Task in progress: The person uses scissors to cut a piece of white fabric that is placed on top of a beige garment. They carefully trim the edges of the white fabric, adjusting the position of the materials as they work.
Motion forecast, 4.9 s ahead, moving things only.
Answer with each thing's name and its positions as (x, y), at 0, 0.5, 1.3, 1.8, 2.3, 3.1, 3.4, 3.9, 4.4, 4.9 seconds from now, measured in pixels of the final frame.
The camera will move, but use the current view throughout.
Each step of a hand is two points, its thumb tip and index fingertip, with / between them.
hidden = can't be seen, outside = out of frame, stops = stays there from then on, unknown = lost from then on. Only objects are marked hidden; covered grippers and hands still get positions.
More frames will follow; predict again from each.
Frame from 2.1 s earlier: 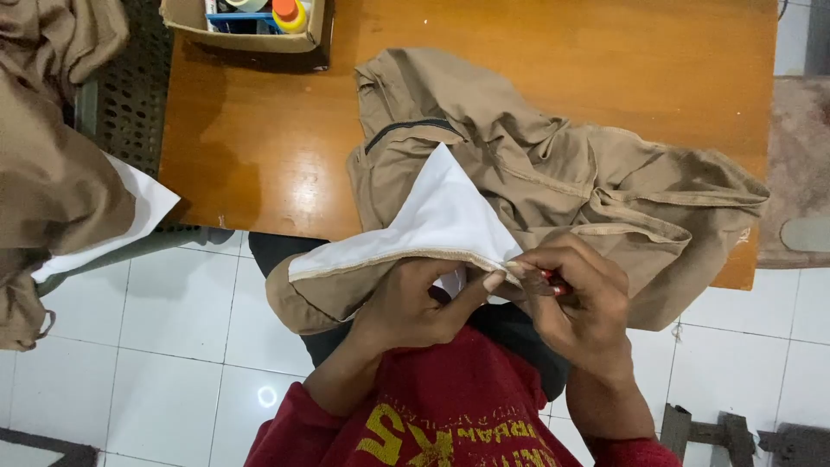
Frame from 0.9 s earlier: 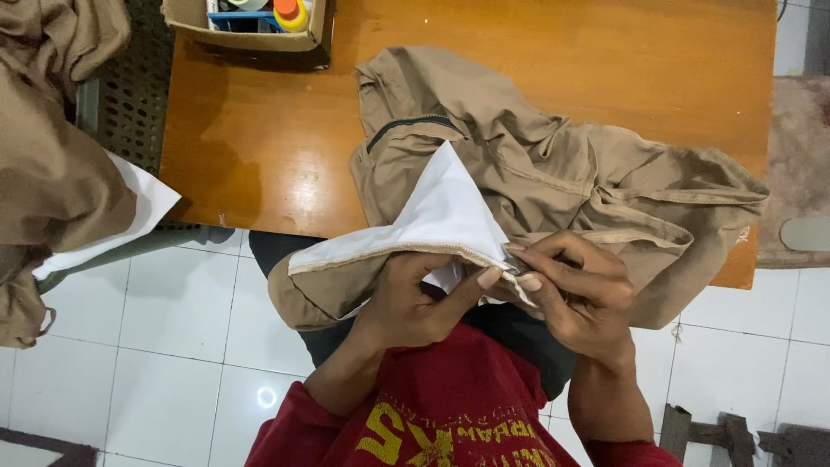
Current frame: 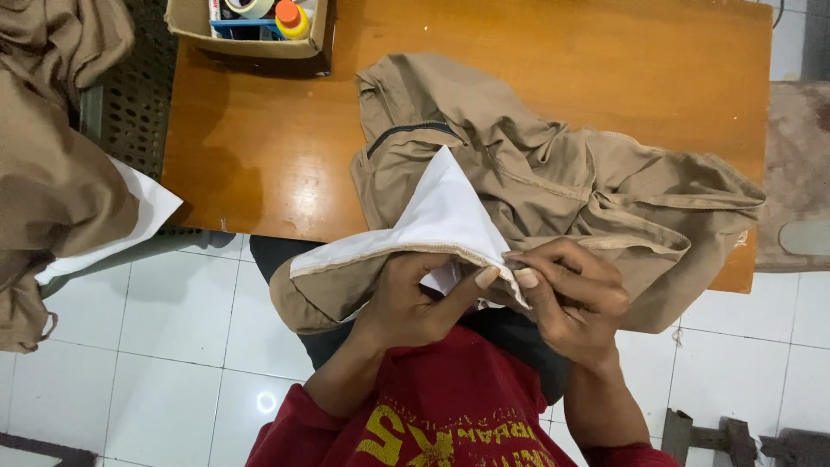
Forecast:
beige garment with white panel: (506, 198) (507, 201) (504, 206) (507, 217) (510, 223) (501, 192) (505, 188) (497, 199) stops
small red thread snips: (521, 266) (534, 296) (534, 376) (597, 309) (528, 392) (570, 304) (580, 282) (597, 298) (579, 273) (572, 295)
left hand: (494, 271)/(487, 285) (483, 264)/(483, 282) (461, 261)/(433, 281) (456, 284)/(444, 294) (421, 314)/(430, 276) (350, 269)/(370, 241) (336, 261)/(359, 239) (346, 270)/(335, 234) (353, 266)/(333, 233) (394, 260)/(390, 245)
right hand: (521, 261)/(505, 254) (515, 272)/(500, 261) (509, 367)/(488, 364) (529, 297)/(571, 247) (491, 351)/(501, 351) (638, 283)/(621, 275) (572, 260)/(571, 261) (572, 289)/(577, 253) (550, 248)/(559, 242) (529, 267)/(535, 268)

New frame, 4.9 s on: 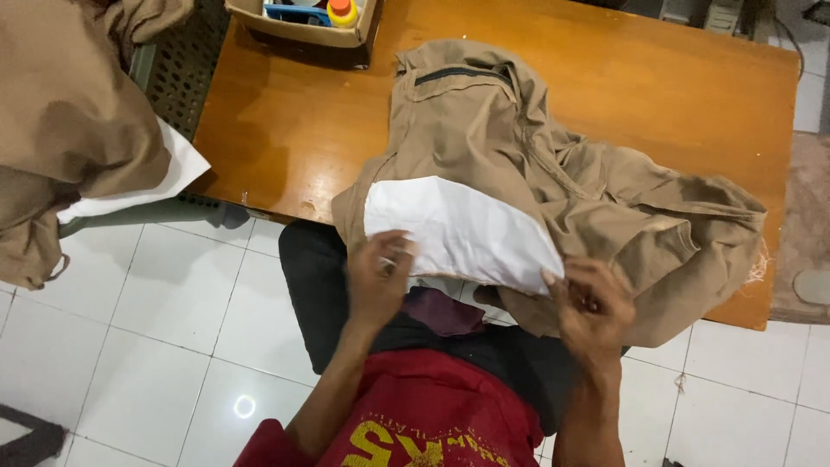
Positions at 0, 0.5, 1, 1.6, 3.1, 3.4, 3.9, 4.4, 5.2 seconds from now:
small red thread snips: (587, 301) (529, 381) (558, 327) (565, 296) (548, 261) (543, 260) (551, 260) (558, 264) (528, 269)
left hand: (410, 251)/(407, 236) (469, 322)/(478, 303) (454, 301)/(454, 274) (476, 272)/(464, 237) (464, 271)/(455, 235) (451, 268)/(447, 241) (469, 246)/(458, 209) (472, 263)/(461, 229) (451, 258)/(446, 222)
right hand: (546, 270)/(552, 271) (511, 349)/(495, 349) (517, 298)/(537, 270) (520, 264)/(511, 274) (511, 233)/(509, 269) (502, 238)/(508, 275) (506, 234)/(514, 267) (522, 234)/(517, 267) (495, 242)/(487, 246)

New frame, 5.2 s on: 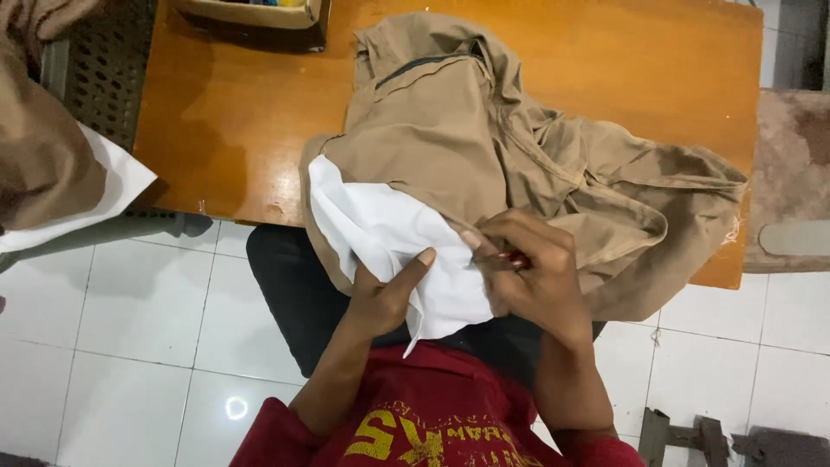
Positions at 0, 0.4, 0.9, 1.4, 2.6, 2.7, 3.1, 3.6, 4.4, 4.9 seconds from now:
small red thread snips: (514, 259) (529, 244) (530, 254) (506, 267) (544, 239) (531, 252) (560, 260) (555, 252) (569, 278) (533, 286)
left hand: (431, 252)/(423, 213) (403, 257)/(402, 231) (418, 265)/(411, 224) (423, 238)/(382, 205) (447, 270)/(432, 223) (426, 258)/(424, 216) (438, 235)/(425, 208) (421, 216)/(425, 200) (457, 249)/(423, 200) (488, 262)/(438, 201)
right hand: (477, 233)/(469, 239) (490, 213)/(480, 236) (490, 225)/(482, 244) (462, 244)/(468, 263) (494, 214)/(498, 245) (475, 229)/(489, 252) (511, 232)/(512, 262) (509, 221)/(505, 254) (525, 232)/(524, 232) (493, 232)/(507, 224)

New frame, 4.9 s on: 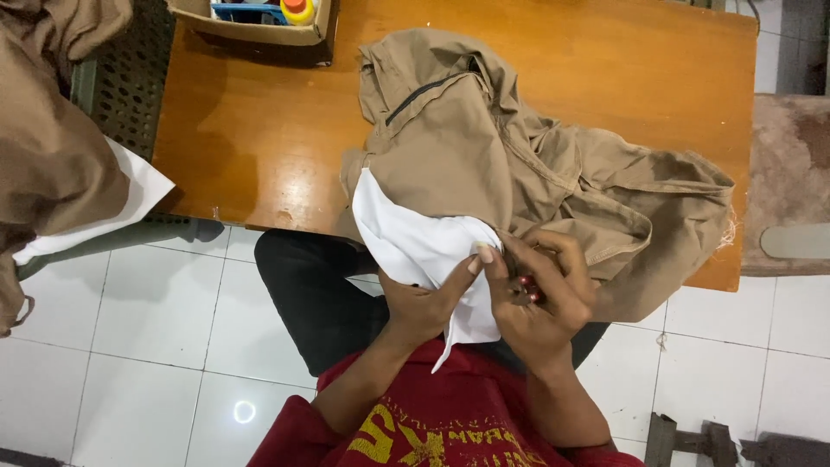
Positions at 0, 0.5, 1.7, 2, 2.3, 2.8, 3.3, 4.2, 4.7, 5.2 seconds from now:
small red thread snips: (528, 288) (550, 290) (527, 327) (535, 306) (540, 327) (532, 324) (519, 306) (545, 295) (549, 300) (528, 264)
left hand: (487, 266)/(439, 208) (371, 264)/(399, 254) (422, 204)/(422, 204) (436, 209)/(439, 208) (430, 207)/(433, 206) (425, 207)/(428, 204) (444, 210)/(447, 207) (378, 259)/(414, 234) (420, 241)/(419, 206) (431, 242)/(454, 207)
right hand: (491, 238)/(502, 231) (497, 257)/(502, 255) (510, 287)/(501, 284) (487, 290)/(497, 264) (514, 270)/(507, 283) (498, 287)/(512, 278) (496, 257)/(490, 255) (516, 239)/(518, 244) (510, 257)/(510, 261) (480, 231)/(488, 236)

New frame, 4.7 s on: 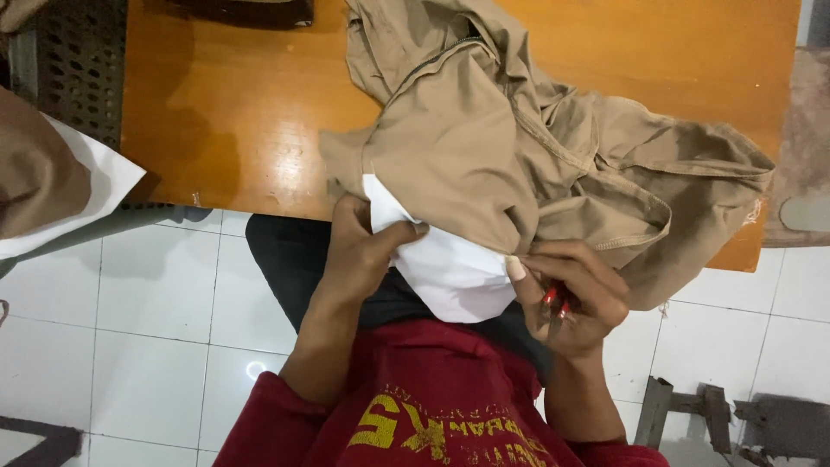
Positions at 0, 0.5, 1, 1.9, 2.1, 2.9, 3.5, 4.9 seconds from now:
small red thread snips: (555, 305) (533, 269) (578, 241) (569, 294) (569, 288) (577, 274) (592, 272) hidden
left hand: (415, 232)/(413, 193) (426, 237)/(451, 199) (429, 233)/(432, 208) (407, 222)/(396, 169) (407, 218)/(390, 164) (395, 216)/(376, 154) (361, 198)/(297, 137) (485, 255)/(483, 247)
right hand: (513, 257)/(513, 261) (480, 230)/(488, 236) (518, 220)/(522, 236) (506, 264)/(517, 256) (508, 261)/(522, 256) (532, 239)/(532, 237) (540, 222)/(542, 224) (573, 271)/(539, 225)

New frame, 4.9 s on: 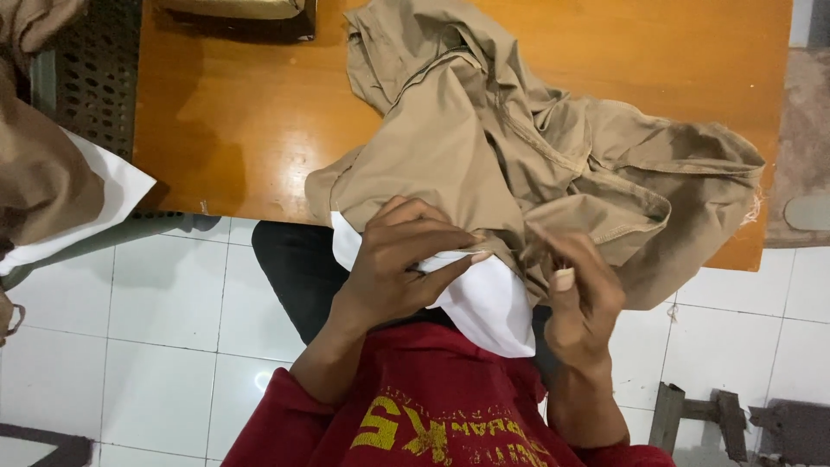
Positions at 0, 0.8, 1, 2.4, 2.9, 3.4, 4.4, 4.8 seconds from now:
small red thread snips: hidden (522, 269) (519, 267) (542, 289) (542, 286) (564, 285) (512, 269) (508, 262)
left hand: (479, 253)/(476, 244) (491, 252)/(484, 257) (487, 253)/(483, 262) (478, 260)/(470, 260) (473, 265)/(476, 253) (480, 270)/(488, 260) (481, 251)/(487, 246) (483, 252)/(490, 245)
right hand: (564, 266)/(532, 223) (516, 264)/(517, 246) (518, 266)/(518, 247) (523, 287)/(530, 261) (496, 265)/(500, 262) (523, 260)/(523, 261) (518, 268)/(510, 254) (518, 259)/(507, 248)

